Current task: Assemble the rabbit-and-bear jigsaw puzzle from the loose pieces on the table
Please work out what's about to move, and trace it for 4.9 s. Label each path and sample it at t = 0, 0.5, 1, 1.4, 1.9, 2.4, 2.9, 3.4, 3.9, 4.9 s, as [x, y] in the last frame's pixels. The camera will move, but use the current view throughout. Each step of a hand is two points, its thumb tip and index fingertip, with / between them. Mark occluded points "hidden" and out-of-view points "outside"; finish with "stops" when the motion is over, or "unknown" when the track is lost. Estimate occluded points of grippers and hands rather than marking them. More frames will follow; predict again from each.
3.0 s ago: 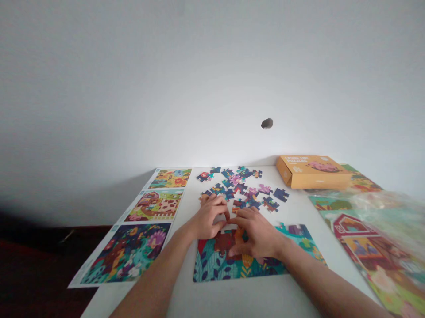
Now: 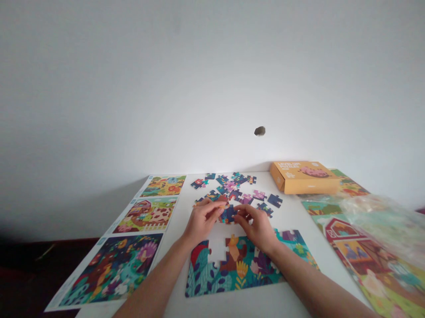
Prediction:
navy puzzle piece with yellow and teal marks: [228, 215] [227, 214] [228, 215] [231, 219] [232, 214] [247, 205] [250, 201] hidden hidden hidden
left hand: [221, 209]/[226, 203] [221, 209]/[225, 204] [221, 209]/[226, 206] [224, 215]/[229, 212] [221, 213]/[228, 207] [215, 209]/[214, 201] [202, 211]/[216, 201] [214, 218]/[221, 203] [215, 214]/[217, 209] [223, 224]/[222, 209]
right hand: [238, 217]/[234, 211] [238, 216]/[234, 211] [239, 218]/[236, 215] [241, 223]/[239, 221] [243, 219]/[241, 218] [253, 209]/[254, 209] [253, 208]/[256, 211] [239, 221]/[239, 217] [241, 217]/[236, 214] [241, 217]/[236, 213]

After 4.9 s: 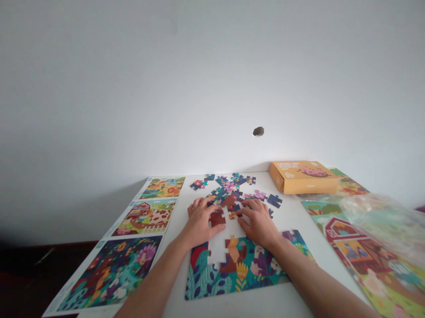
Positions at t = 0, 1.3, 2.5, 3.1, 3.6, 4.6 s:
brown bear puzzle piece: [217, 217] [223, 223] [229, 234] [228, 241] [225, 248] [225, 245]
left hand: [222, 225]/[222, 210] [221, 213]/[225, 214] [224, 226]/[218, 230] [224, 227]/[224, 231] [223, 236]/[221, 240] [223, 233]/[224, 236]
right hand: [240, 218]/[236, 214] [231, 227]/[231, 228] [233, 222]/[235, 227] [229, 227]/[234, 232] [227, 237]/[232, 239] [228, 231]/[232, 235]

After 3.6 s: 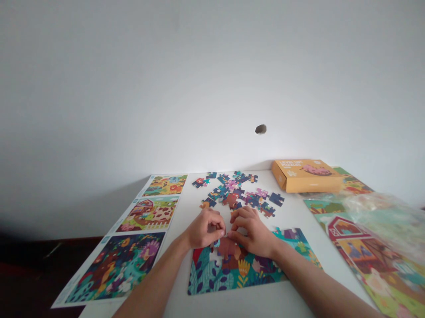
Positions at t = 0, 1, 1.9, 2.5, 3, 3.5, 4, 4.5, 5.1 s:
brown bear puzzle piece: [227, 246] [227, 242] [214, 207] [215, 205] [214, 209] [215, 215] [216, 218] [214, 227] [214, 227]
reddish-brown puzzle piece: [231, 200] [231, 200] [231, 200] [230, 200] [225, 207] [222, 212] [224, 215] [223, 222] [223, 222]
left hand: [225, 234]/[223, 237] [225, 230]/[226, 233] [209, 202]/[212, 198] [210, 202]/[213, 195] [217, 209]/[219, 198] [224, 218]/[225, 210] [224, 221]/[228, 208] [209, 206]/[216, 197] [212, 207]/[216, 200]
right hand: [229, 235]/[234, 237] [230, 228]/[234, 232] [244, 217]/[241, 209] [235, 228]/[231, 208] [231, 247]/[222, 218] [259, 211]/[256, 201] [253, 213]/[255, 202] [254, 213]/[250, 205] [238, 226]/[234, 213]

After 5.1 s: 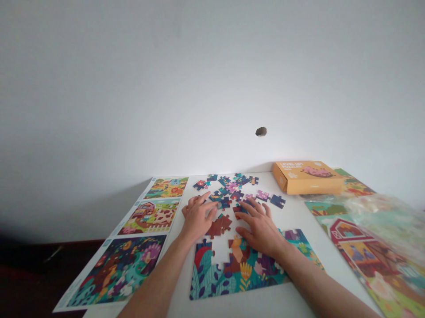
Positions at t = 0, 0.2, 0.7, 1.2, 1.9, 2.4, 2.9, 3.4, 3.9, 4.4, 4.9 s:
left hand: [213, 209]/[217, 202] [218, 212]/[222, 210] [219, 213]/[223, 206] [220, 215]/[223, 206] [204, 200]/[204, 191] [209, 200]/[201, 192] [208, 199]/[204, 188] [215, 204]/[215, 194] [215, 203]/[215, 195] [216, 206]/[215, 194] [215, 211]/[215, 195]
right hand: [239, 228]/[235, 215] [238, 230]/[234, 215] [239, 226]/[236, 212] [239, 226]/[236, 212] [240, 226]/[236, 212] [241, 226]/[236, 212] [241, 207]/[238, 197] [228, 201]/[225, 196] [230, 196]/[237, 190] [230, 197]/[229, 190] [236, 192]/[235, 192]

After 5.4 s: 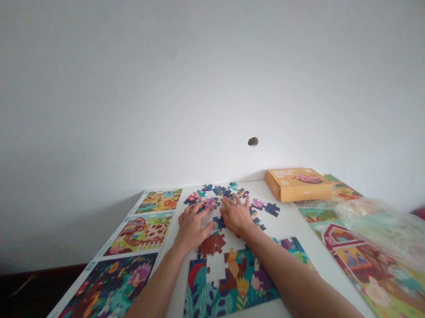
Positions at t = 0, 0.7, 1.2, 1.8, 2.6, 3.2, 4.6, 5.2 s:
brown bear puzzle piece: [208, 246] [208, 246] [208, 246] [208, 246] [208, 246] [208, 246] [208, 223] [208, 224]
reddish-brown puzzle piece: [218, 241] [218, 241] [218, 241] [218, 241] [218, 241] [218, 241] [214, 219] [214, 220]
orange and blue puzzle piece: [237, 227] [237, 227] [237, 227] [237, 227] [237, 227] [237, 227] hidden [229, 240]
left hand: [211, 222]/[213, 207] [210, 220]/[213, 210] [208, 218]/[209, 205] [205, 215]/[208, 209] [210, 220]/[214, 215] [215, 226]/[217, 214] stops
right hand: [223, 208]/[221, 199] [219, 213]/[217, 200] [221, 209]/[220, 204] [227, 205]/[236, 196] [226, 210]/[228, 205] [247, 219]/[247, 209] unknown

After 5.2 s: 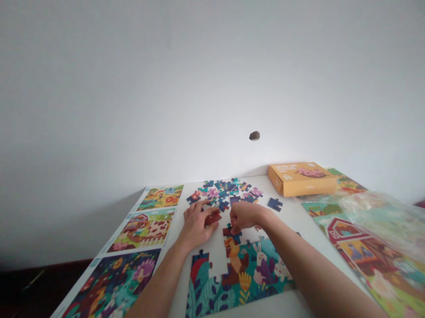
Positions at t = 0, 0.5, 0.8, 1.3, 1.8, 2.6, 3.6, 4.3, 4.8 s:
left hand: [215, 222]/[218, 210] [215, 222]/[219, 210] [216, 223]/[219, 210] [224, 241]/[226, 231] [223, 239]/[227, 231] [203, 211]/[203, 203] [214, 216]/[217, 207] [217, 217]/[219, 209] [221, 220]/[225, 215]
right hand: [235, 235]/[234, 229] [234, 242]/[236, 228] [233, 249]/[239, 230] [231, 255]/[233, 233] [243, 210]/[248, 202] [248, 223]/[246, 212] [249, 214]/[247, 199] [249, 216]/[239, 207] [254, 216]/[240, 205]

